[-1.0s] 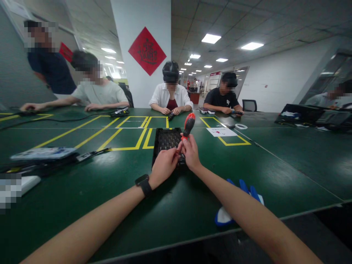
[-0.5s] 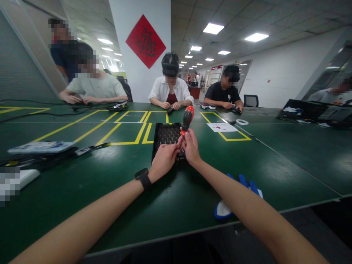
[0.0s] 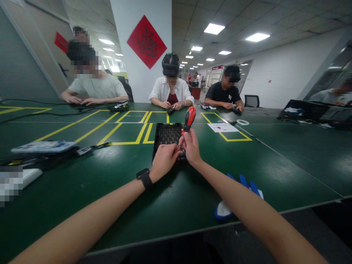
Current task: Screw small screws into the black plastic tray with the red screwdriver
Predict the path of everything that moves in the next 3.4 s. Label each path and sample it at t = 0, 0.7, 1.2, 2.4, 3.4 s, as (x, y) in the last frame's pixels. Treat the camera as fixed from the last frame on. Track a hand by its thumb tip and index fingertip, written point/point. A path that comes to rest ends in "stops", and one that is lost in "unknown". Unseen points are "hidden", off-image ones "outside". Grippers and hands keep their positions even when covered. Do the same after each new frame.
red and black screwdriver: (188, 124) (189, 124) (189, 125) (189, 124) (132, 131)
left hand: (182, 152)/(179, 154) (180, 152)/(179, 153) (181, 153)/(178, 152) (179, 151)/(180, 150) (136, 139)/(141, 144)
right hand: (186, 133)/(182, 132) (186, 133)/(182, 132) (187, 133)/(182, 130) (186, 133)/(182, 130) (202, 132)/(198, 139)

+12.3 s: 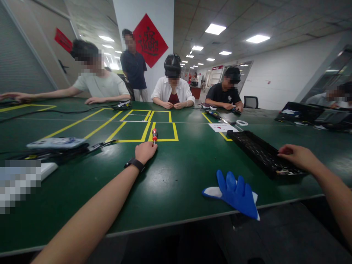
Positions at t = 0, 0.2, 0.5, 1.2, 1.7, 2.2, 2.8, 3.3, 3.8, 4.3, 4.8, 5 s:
red and black screwdriver: (155, 136) (155, 136) (156, 136) (156, 135) (156, 135) (149, 134) (179, 118) (208, 137) (205, 141) (197, 141) stops
black plastic tray: (262, 154) (262, 154) (262, 154) (262, 154) (262, 154) (201, 147) (182, 149) (181, 152) (181, 147) stops
small brass metal bracket: (285, 172) (285, 172) (283, 168) (278, 153) (177, 147) (177, 147) (177, 147) (177, 147) (177, 147) (175, 146) (170, 145) (168, 152)
left hand: (158, 144)/(154, 150) (158, 145)/(154, 150) (158, 145)/(154, 150) (158, 145)/(154, 150) (159, 143)/(154, 149) (151, 141)/(150, 146) (169, 138)/(165, 138) (163, 142)/(161, 134) (162, 140)/(162, 135) (161, 140)/(162, 135) (161, 138)/(161, 133) (161, 137)/(161, 132)

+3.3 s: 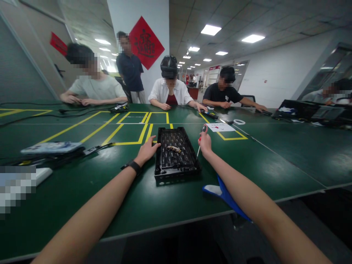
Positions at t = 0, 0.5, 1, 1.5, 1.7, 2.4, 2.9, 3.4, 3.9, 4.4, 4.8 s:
red and black screwdriver: (202, 136) (200, 140) (191, 140) stops
small brass metal bracket: (174, 148) (174, 148) (172, 146) (166, 145) (164, 153) (169, 162) stops
right hand: (202, 131)/(200, 137) (198, 137)/(200, 143) (175, 144)/(178, 144) (169, 145)/(170, 145) (170, 155)/(167, 153) (174, 162)/(172, 161) stops

